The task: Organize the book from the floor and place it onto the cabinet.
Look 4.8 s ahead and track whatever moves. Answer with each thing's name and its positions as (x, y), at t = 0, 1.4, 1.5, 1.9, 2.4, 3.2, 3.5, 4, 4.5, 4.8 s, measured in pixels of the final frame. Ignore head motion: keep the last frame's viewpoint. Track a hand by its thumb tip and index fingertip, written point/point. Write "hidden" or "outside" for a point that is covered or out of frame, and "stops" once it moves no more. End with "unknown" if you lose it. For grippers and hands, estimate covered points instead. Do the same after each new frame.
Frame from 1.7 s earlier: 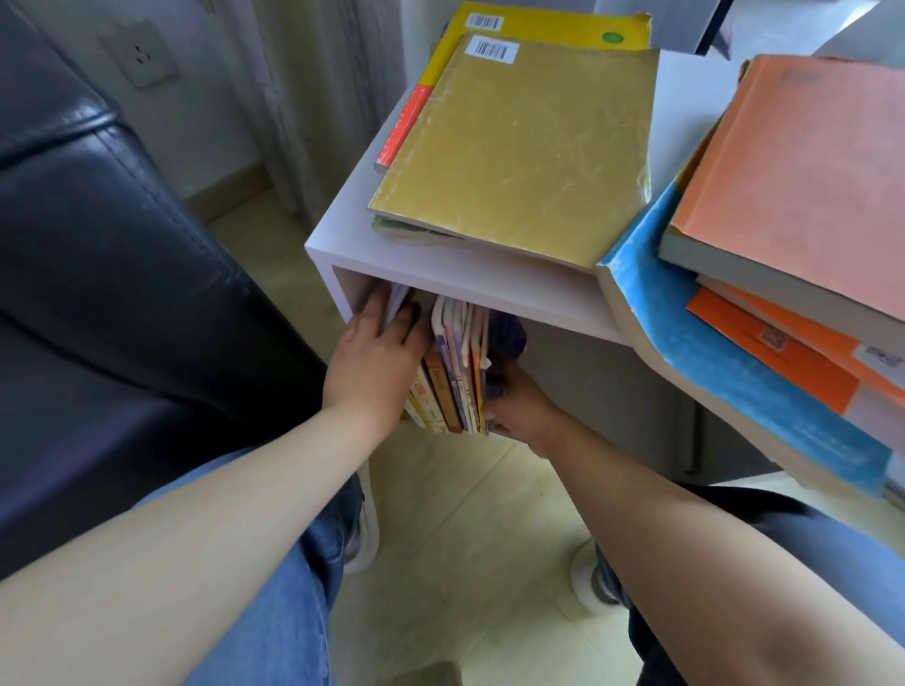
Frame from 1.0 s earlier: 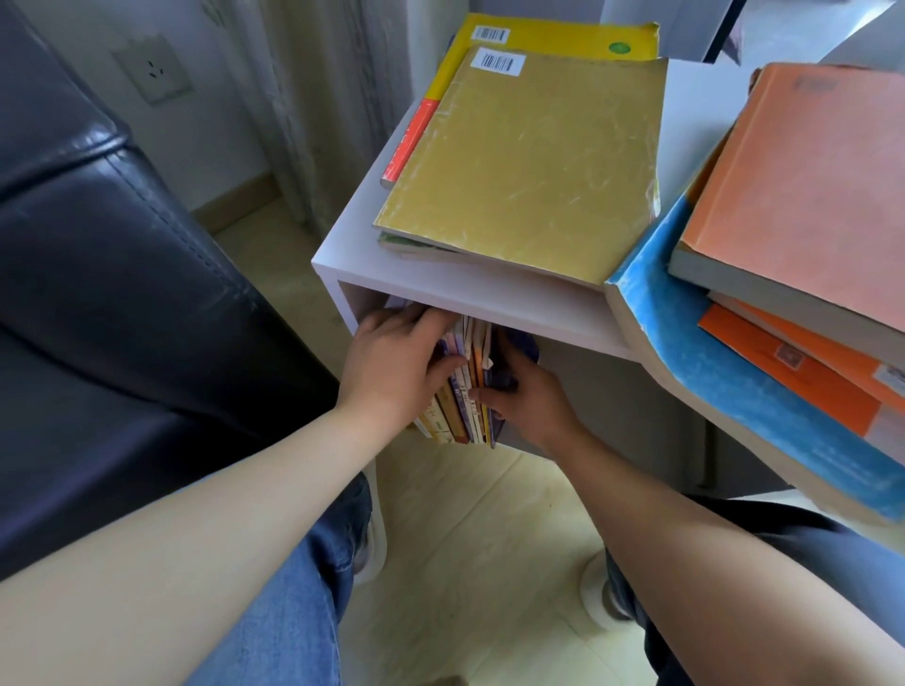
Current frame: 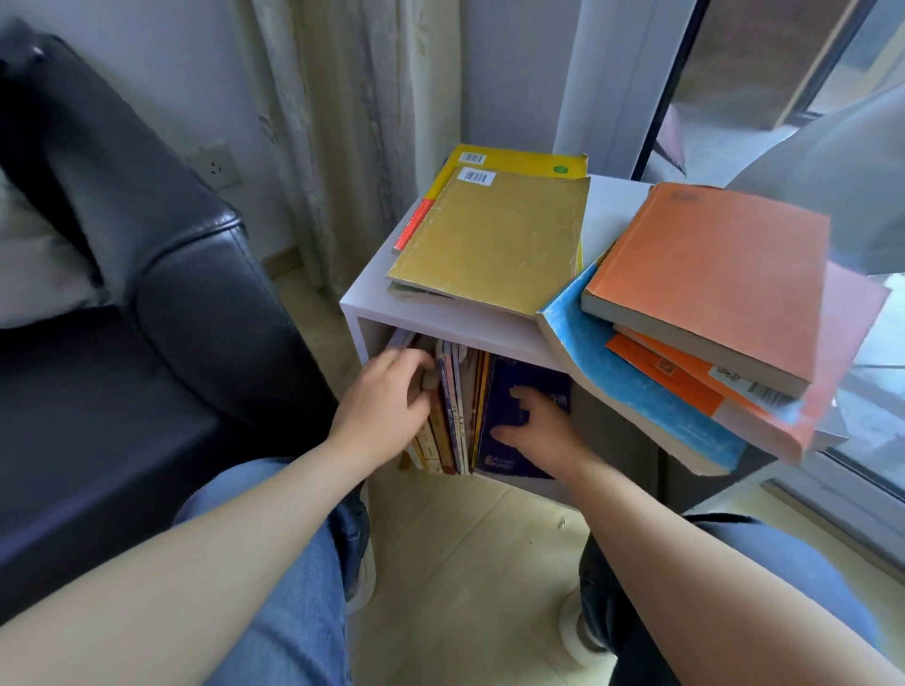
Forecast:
gold-brown textbook: (495, 238) (509, 223) (512, 217) (559, 101) (639, 88) (647, 247) (652, 252) (648, 250) (642, 249) (739, 208)
red and yellow English textbook: (516, 163) (516, 163) (516, 163) (516, 163) (516, 163) (501, 182) (509, 188) (508, 193) outside (585, 223)
dark navy book: (523, 417) (563, 427) stops
left hand: (427, 380)/(433, 351) (488, 273)/(526, 245) (488, 253)/(514, 248) (489, 79)/(507, 71) outside (500, 240)/(526, 204) (520, 242)/(511, 231) (450, 212)/(420, 190) outside (440, 190)/(445, 176)
right hand: (489, 425)/(506, 384) (598, 316)/(630, 246) (584, 303)/(629, 249) (612, 212)/(712, 118) (757, 46)/(765, 51) (753, 239)/(719, 225) (752, 238)/(723, 222) (750, 234)/(719, 219) (755, 237)/(719, 227) (734, 239)/(718, 219)

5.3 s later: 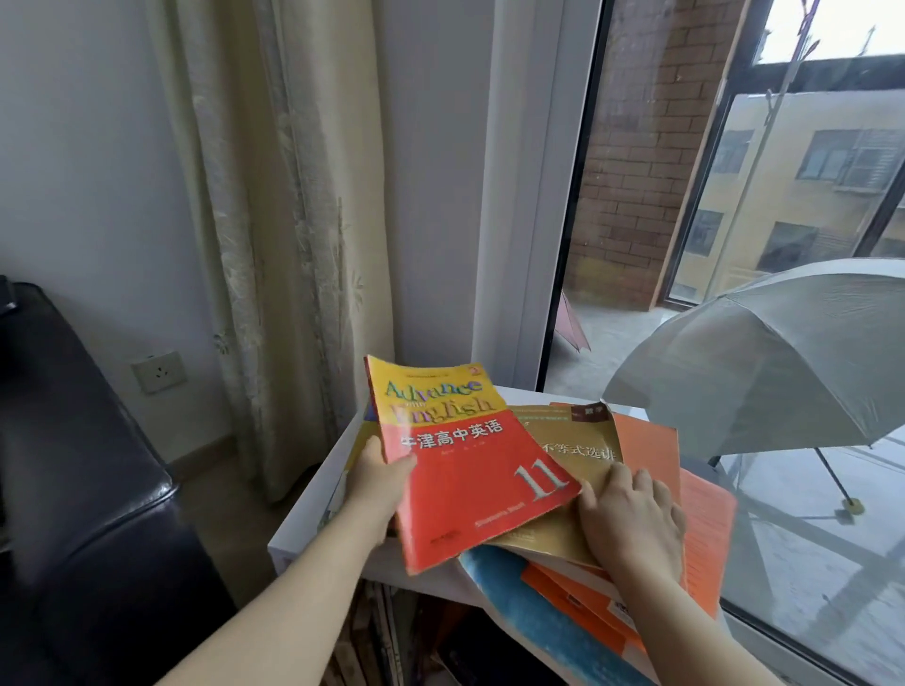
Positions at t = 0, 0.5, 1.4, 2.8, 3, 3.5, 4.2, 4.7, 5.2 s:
gold-brown textbook: (570, 467) (567, 476) (433, 475) (385, 403) (400, 436) (301, 598) outside outside (508, 670)
red and yellow English textbook: (460, 455) (444, 472) (407, 397) (403, 288) (414, 317) (315, 487) outside outside outside
left hand: (411, 454)/(410, 448) (388, 458)/(388, 468) (405, 465)/(390, 469) (340, 408)/(334, 392) (354, 473)/(357, 459) (293, 624)/(295, 629) outside outside outside
right hand: (586, 471)/(610, 466) (580, 474)/(609, 486) (501, 460)/(509, 459) (440, 438)/(435, 445) (446, 496)/(433, 488) (379, 682)/(373, 658) outside unknown

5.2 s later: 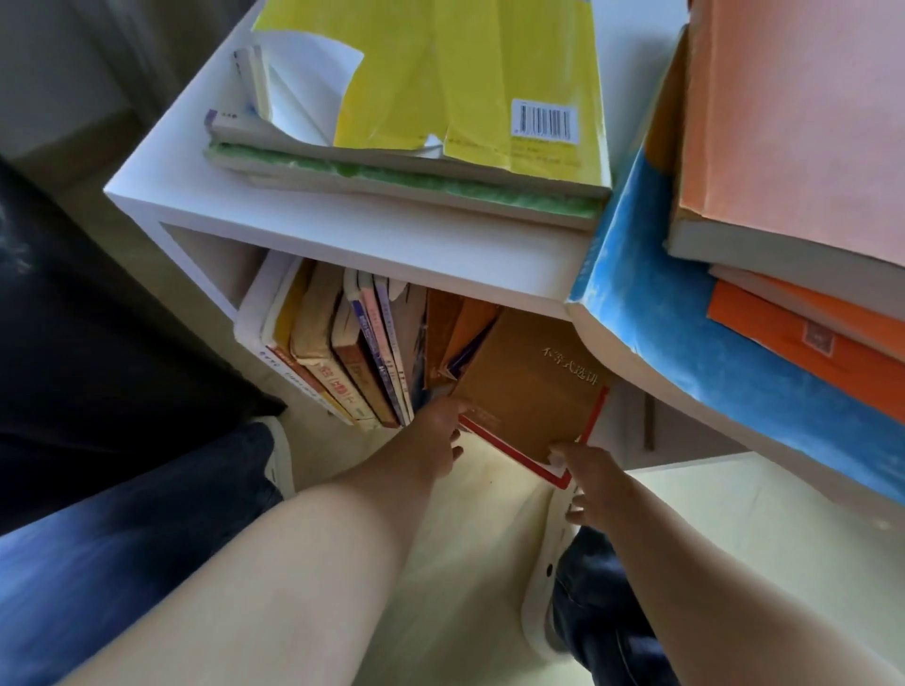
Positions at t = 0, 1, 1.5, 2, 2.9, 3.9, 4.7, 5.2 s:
gold-brown textbook: (534, 385) (546, 388) (545, 397) (543, 406) (497, 512) (503, 500) (504, 505) (508, 494)
red and yellow English textbook: (516, 454) (542, 455) (540, 467) (536, 480) (460, 408) (496, 486) (504, 495) (502, 465)
dark navy book: (464, 356) (464, 356) (464, 356) (477, 387) (402, 531) hidden hidden hidden
orange-yellow textbook: (455, 328) (464, 327) (466, 337) (468, 348) (535, 369) (511, 479) (512, 487) (512, 454)
left hand: (476, 405)/(472, 401) (469, 355)/(426, 348) unknown
right hand: (555, 438)/(563, 443) (567, 453)/(578, 446) unknown

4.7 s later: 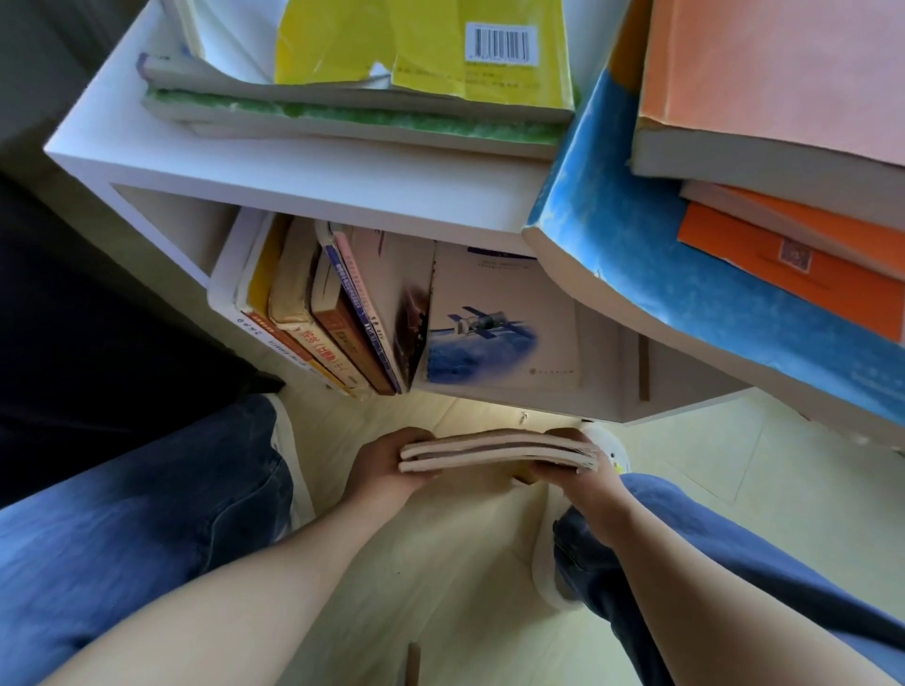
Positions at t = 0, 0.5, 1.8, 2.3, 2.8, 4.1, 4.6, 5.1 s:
gold-brown textbook: (495, 463) (500, 452) hidden (479, 438) (487, 432) (508, 450) (499, 437) (491, 423)
red and yellow English textbook: (495, 453) (493, 424) hidden (439, 356) (416, 414) (507, 378) (503, 335) (499, 291)
orange-yellow textbook: (495, 440) (499, 412) hidden (510, 326) (485, 315) (514, 364) hidden hidden
lavender physics textbook with airplane cover: (502, 318) (502, 318) hidden (494, 298) (491, 291) (526, 334) (479, 314) (432, 294)
left hand: (438, 472)/(441, 445) (446, 451)/(438, 441) unknown
right hand: (531, 465)/(533, 445) (539, 446)/(539, 431) unknown

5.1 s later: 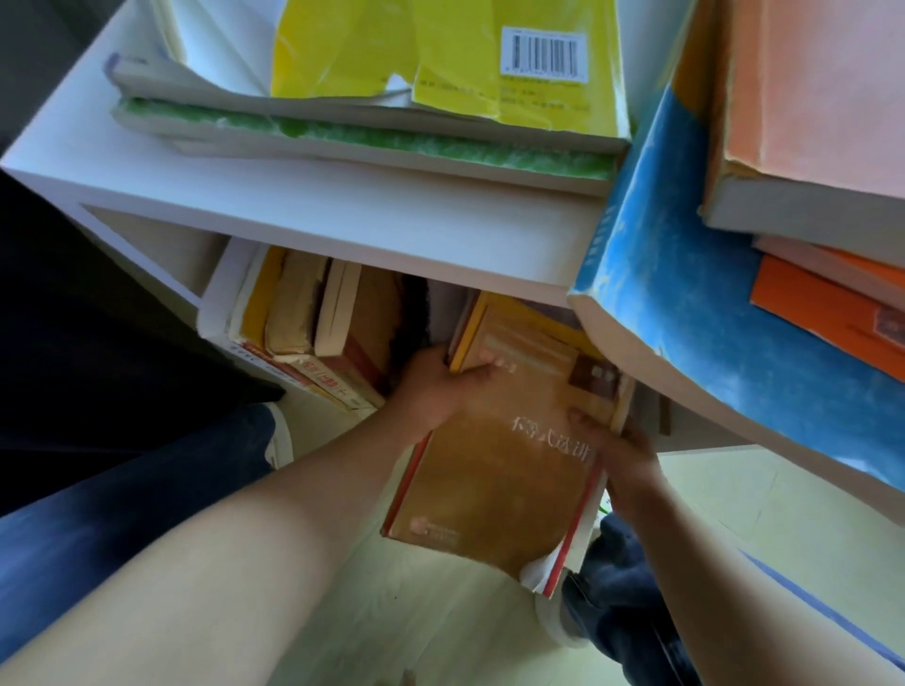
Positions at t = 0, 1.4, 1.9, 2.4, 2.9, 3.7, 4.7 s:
gold-brown textbook: (502, 453) (479, 636) (458, 664) (468, 640) (459, 530) (452, 547) (457, 476)
red and yellow English textbook: (516, 314) (502, 541) (489, 553) (491, 531) (468, 461) (466, 483) (462, 458)
orange-yellow textbook: hidden (496, 508) (503, 527) (499, 502) (477, 445) (474, 466) (473, 443)
lavender physics textbook with airplane cover: (445, 314) (506, 474) (503, 488) (506, 466) (493, 422) (479, 436) (481, 428)
pink physics textbook: hidden (514, 408) (510, 437) (509, 414) (494, 382) (473, 401) (480, 416)
white and purple math textbook: hidden (479, 348) (478, 393) (473, 364) (438, 323) (429, 358) (453, 396)
left hand: (498, 361)/(496, 343) (445, 537)/(417, 437) (462, 579)/(414, 481) (456, 548)/(411, 462) (435, 457)/(381, 406) (447, 505)/(414, 454) (417, 478)/(399, 415)
right hand: (567, 414)/(570, 403) (524, 535)/(538, 496) (529, 614)/(526, 558) (527, 579)/(526, 544) (526, 537)/(545, 485) (522, 545)/(520, 518) (516, 469)/(535, 450)

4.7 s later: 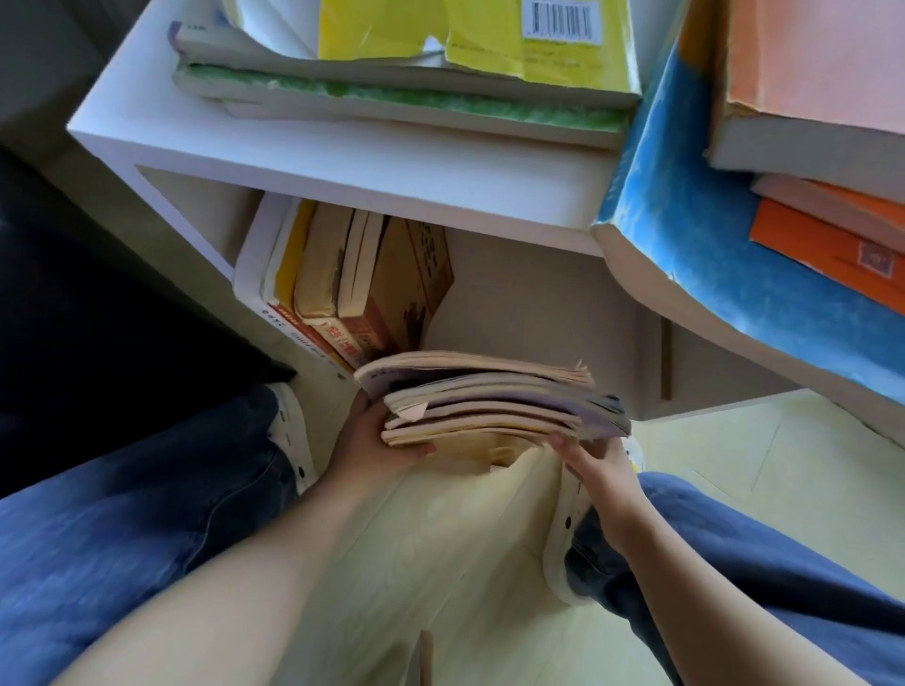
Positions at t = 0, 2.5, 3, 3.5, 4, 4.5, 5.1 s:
gold-brown textbook: (474, 443) (435, 320) (469, 322) (447, 328) (453, 298) (453, 295) (442, 301)
red and yellow English textbook: (478, 426) (413, 317) (456, 327) (437, 336) (422, 335) (491, 298) (404, 283)
lavender physics textbook with airplane cover: (495, 397) (391, 301) (406, 317) (419, 330) (404, 324) hidden hidden
pink physics textbook: (495, 383) (375, 295) (393, 312) (408, 326) (391, 315) hidden hidden
white and purple math textbook: (467, 368) (354, 295) (419, 313) (394, 327) (376, 307) hidden hidden
left hand: (433, 448)/(416, 386) (443, 350)/(414, 341) (453, 358)/(430, 355) (425, 377)/(417, 375) (380, 310)/(369, 309) (404, 303)/(402, 246) (378, 339)/(375, 307)
right hand: (531, 433)/(547, 417) (449, 286)/(448, 323) (447, 294)/(416, 314) (441, 305)/(436, 322) (434, 297)/(415, 312) (383, 307)/(400, 324) (432, 309)/(421, 301)

